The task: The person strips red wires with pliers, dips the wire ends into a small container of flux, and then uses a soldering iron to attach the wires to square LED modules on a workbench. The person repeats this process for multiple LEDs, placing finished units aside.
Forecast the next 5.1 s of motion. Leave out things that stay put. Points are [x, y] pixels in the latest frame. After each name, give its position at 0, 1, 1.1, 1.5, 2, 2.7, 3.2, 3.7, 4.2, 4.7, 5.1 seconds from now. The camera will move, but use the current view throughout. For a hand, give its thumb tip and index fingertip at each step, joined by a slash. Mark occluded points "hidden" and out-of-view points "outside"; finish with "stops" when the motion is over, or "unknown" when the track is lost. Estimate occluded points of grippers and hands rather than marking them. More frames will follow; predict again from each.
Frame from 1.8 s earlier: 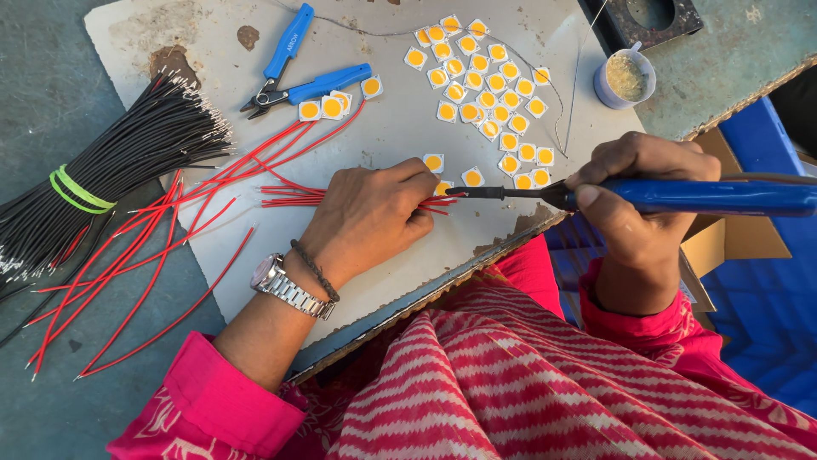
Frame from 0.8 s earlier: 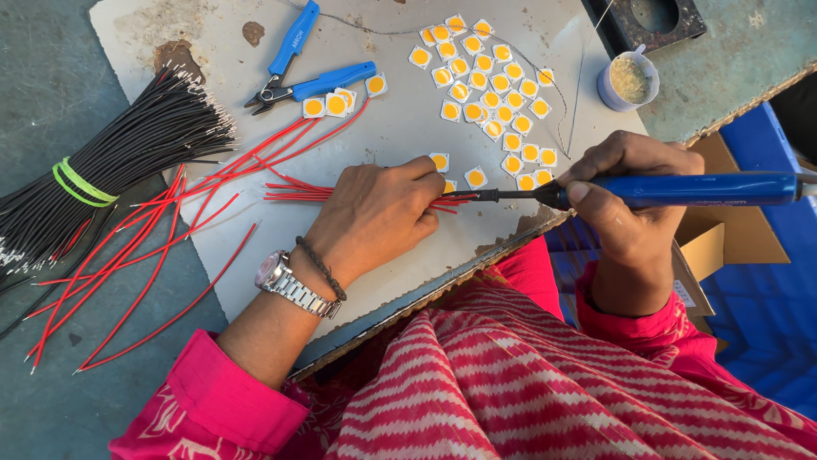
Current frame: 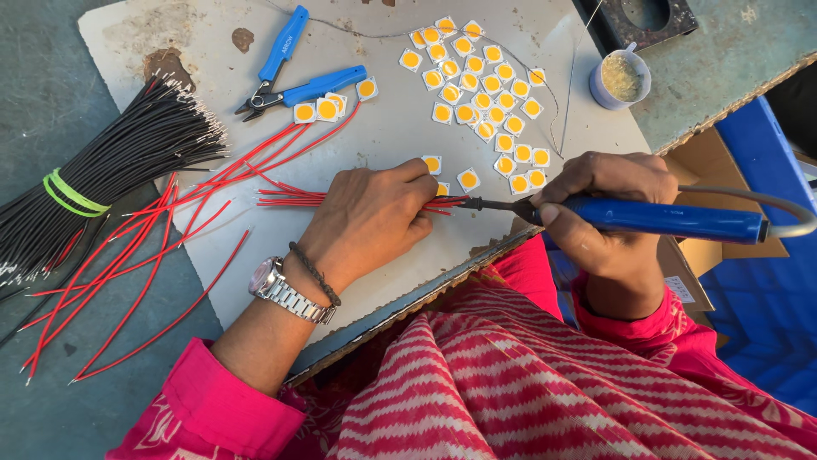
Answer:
blue soldering iron: [610, 215] [517, 153] [511, 152] [491, 161] [494, 158] [713, 164] [687, 190] [687, 192] [666, 184] [625, 188] [618, 191]
small bunch of red wires: [363, 199] [342, 182] [343, 176] [364, 200] [360, 208] stops
square yellow LED module: [431, 165] [415, 129] [409, 107] stops
square yellow LED module: [442, 189] [435, 145] [418, 115] [419, 130] stops
square yellow LED module: [468, 180] [468, 180] [468, 180] [454, 193] stops
left hand: [422, 216]/[417, 204] [408, 180]/[396, 164] [403, 164]/[393, 155] [427, 190]/[425, 180] [430, 213]/[425, 201] [431, 224]/[440, 197] [432, 219]/[440, 193] [435, 219]/[437, 198] stops
right hand: [556, 210]/[559, 202] [487, 187]/[499, 157] [481, 189]/[492, 158] [462, 203]/[480, 172] [462, 205]/[483, 169] [755, 170]/[716, 153] [674, 179]/[659, 189] [675, 180]/[661, 191] [665, 168]/[646, 181] [602, 176]/[596, 185] [583, 181]/[580, 188]

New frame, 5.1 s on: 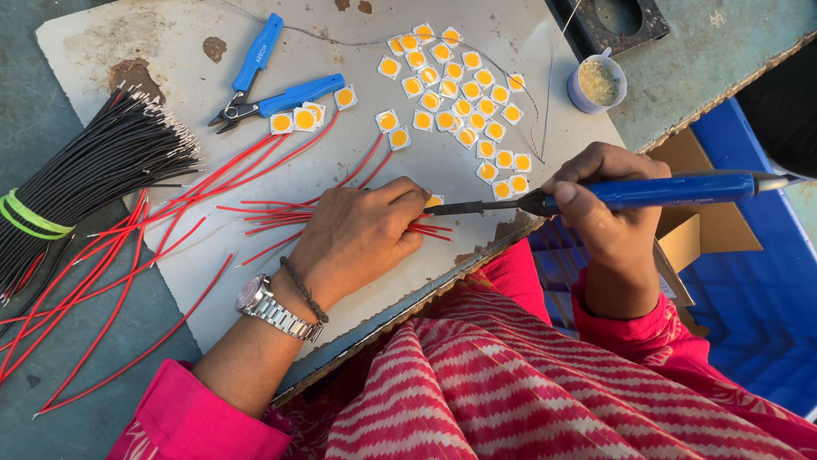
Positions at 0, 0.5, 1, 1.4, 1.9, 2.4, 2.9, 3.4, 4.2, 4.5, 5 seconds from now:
blue soldering iron: [597, 195] [605, 197] [600, 183] [603, 181] [636, 169] [553, 145] [502, 158] [485, 168] [486, 172] [581, 162] [619, 201]
small bunch of red wires: [346, 221] [347, 219] [352, 220] [353, 219] [353, 219] [333, 201] [342, 202] [345, 218] [363, 222] stops
square yellow LED module: [387, 121] [387, 121] [387, 121] [387, 121] [387, 121] [347, 95] stops
square yellow LED module: [398, 138] [398, 138] [398, 138] [398, 138] [398, 138] [364, 100] [367, 112] stops
square yellow LED module: [434, 202] [434, 202] [434, 202] [434, 202] [434, 202] [422, 161] stops
square yellow LED module: [486, 171] [486, 171] [486, 171] [486, 171] [486, 171] [486, 171] [455, 202] [451, 206] [445, 211] stops
left hand: [417, 230]/[418, 209] [416, 227]/[415, 212] [417, 229]/[419, 211] [418, 226]/[418, 213] [420, 228]/[416, 216] [396, 185]/[386, 169] [406, 178]/[407, 164] [429, 224]/[421, 215] [429, 232]/[420, 220] [428, 232]/[426, 218] [429, 238]/[427, 219]
right hand: [563, 186]/[561, 192] [565, 187]/[568, 195] [548, 178]/[549, 179] [552, 179]/[551, 183] [618, 164]/[603, 165] [534, 169]/[539, 149] [465, 211]/[493, 167] [459, 221]/[474, 179] [464, 216]/[478, 176] [591, 190]/[593, 147] [592, 198]/[589, 191]

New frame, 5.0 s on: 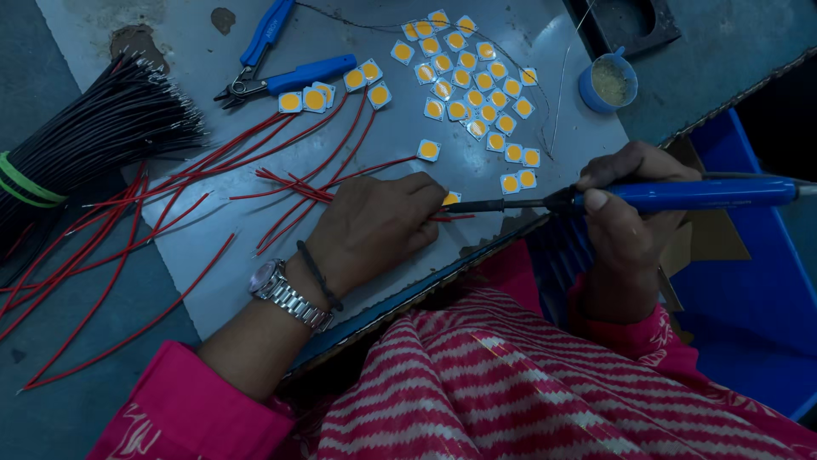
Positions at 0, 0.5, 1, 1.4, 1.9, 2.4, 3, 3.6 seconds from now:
blue soldering iron: [625, 199] [614, 200] [617, 201] [624, 193] [612, 194] [638, 174] [531, 132] [508, 137]
small bunch of red wires: [364, 206] [354, 200] [350, 204] [360, 204] [363, 204] [364, 204] [321, 177] [341, 200]
square yellow LED module: [429, 151] [429, 151] [429, 151] [429, 151] [429, 151] [429, 151] [377, 86] [391, 96]
square yellow LED module: [451, 199] [451, 199] [451, 199] [451, 199] [451, 199] [451, 199] [401, 105] [409, 119]
square yellow LED module: [509, 184] [509, 184] [509, 184] [509, 184] [509, 184] [509, 184] [486, 179] [463, 174]
left hand: [434, 227]/[432, 208] [433, 225]/[429, 206] [429, 225]/[428, 208] [426, 223]/[426, 206] [429, 225]/[427, 206] [431, 224]/[428, 207] [394, 146]/[391, 129] [425, 202]/[423, 186]
right hand: [599, 195]/[595, 188] [593, 196]/[595, 183] [608, 195]/[603, 186] [602, 189]/[595, 188] [584, 192]/[581, 190] [621, 165]/[608, 161] [509, 160]/[517, 123] [477, 186]/[498, 144]

